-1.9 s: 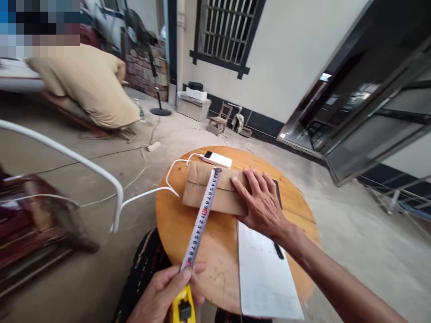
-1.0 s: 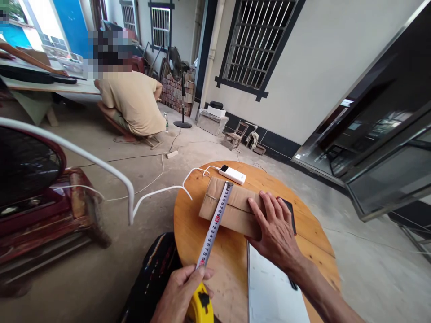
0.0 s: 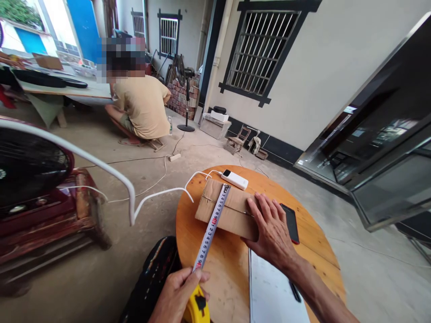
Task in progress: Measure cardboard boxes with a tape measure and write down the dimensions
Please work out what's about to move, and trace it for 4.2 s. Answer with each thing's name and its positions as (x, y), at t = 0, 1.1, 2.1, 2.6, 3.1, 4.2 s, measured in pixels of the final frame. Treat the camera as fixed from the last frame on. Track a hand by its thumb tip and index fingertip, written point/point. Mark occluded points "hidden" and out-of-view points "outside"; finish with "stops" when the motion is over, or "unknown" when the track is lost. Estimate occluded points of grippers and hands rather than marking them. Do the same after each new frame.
brown cardboard box: (228, 209) (227, 210) (225, 234) (222, 233) (223, 233) (229, 215)
yellow tape measure: (199, 305) (195, 303) hidden hidden (150, 239) (145, 298)
right hand: (246, 233)/(248, 200) (249, 233)/(247, 202) (263, 255)/(266, 204) (270, 270)/(270, 222) (269, 263)/(270, 221) (255, 234)/(248, 193)

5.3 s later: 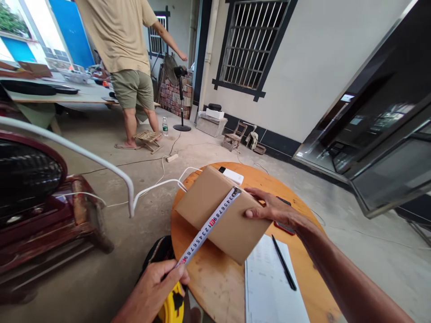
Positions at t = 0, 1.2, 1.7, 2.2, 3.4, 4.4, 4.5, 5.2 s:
brown cardboard box: (222, 214) (240, 183) stops
yellow tape measure: (174, 303) hidden (250, 320) (259, 307) (294, 300) (287, 288) stops
black pen: (284, 263) (284, 263) (375, 268) (337, 300) (334, 273) (319, 263) stops
right hand: (248, 212)/(240, 192) (297, 260)/(285, 258) (341, 268)/(339, 263) (313, 311)/(311, 298) (302, 269)/(298, 272) (294, 265)/(291, 268) stops

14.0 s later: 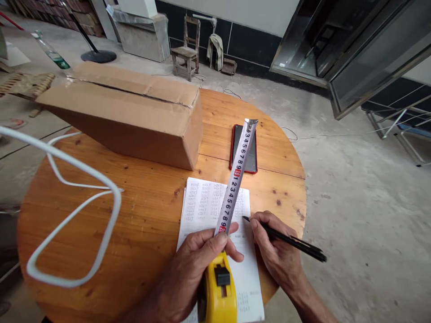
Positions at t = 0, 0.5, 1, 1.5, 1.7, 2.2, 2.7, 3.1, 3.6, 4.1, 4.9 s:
yellow tape measure: (221, 287) (220, 287) (220, 286) (220, 287) (220, 287) (220, 284) (214, 288) (196, 302) (195, 316) (195, 304) outside
black pen: (285, 239) (285, 239) (286, 239) (287, 241) (288, 241) (276, 240) (249, 226) (249, 226) (249, 226) (249, 226) hidden
smartphone in red case: (244, 149) (244, 149) (244, 149) (244, 149) (244, 149) (244, 149) (244, 149) (244, 149) (238, 139) (247, 153) (271, 269)
left hand: (226, 231)/(240, 256) (226, 230)/(240, 255) (227, 232)/(241, 254) (227, 232)/(241, 256) (227, 231)/(240, 255) (227, 230)/(239, 253) (223, 235)/(233, 252) (211, 237)/(220, 265) (213, 249)/(222, 281) (211, 241)/(223, 273) (225, 260)/(232, 287)
right hand: (254, 222)/(249, 227) (254, 222)/(251, 229) (254, 222)/(250, 228) (255, 223)/(250, 229) (257, 224)/(252, 228) (261, 221)/(255, 211) (269, 219)/(254, 203) (268, 188)/(266, 179) (229, 157)/(252, 147) (254, 158)/(262, 146) (276, 271)/(289, 234)

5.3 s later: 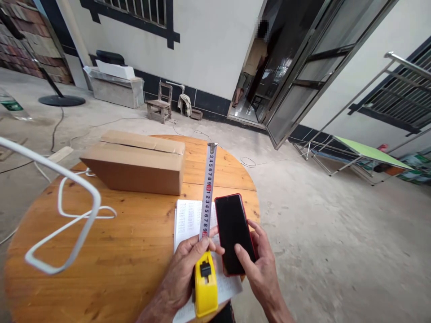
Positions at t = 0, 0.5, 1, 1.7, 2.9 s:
right hand: (240, 244)/(248, 222) (237, 246)/(247, 225) (241, 246)/(250, 225) (245, 249)/(253, 230) (252, 246)/(253, 229)

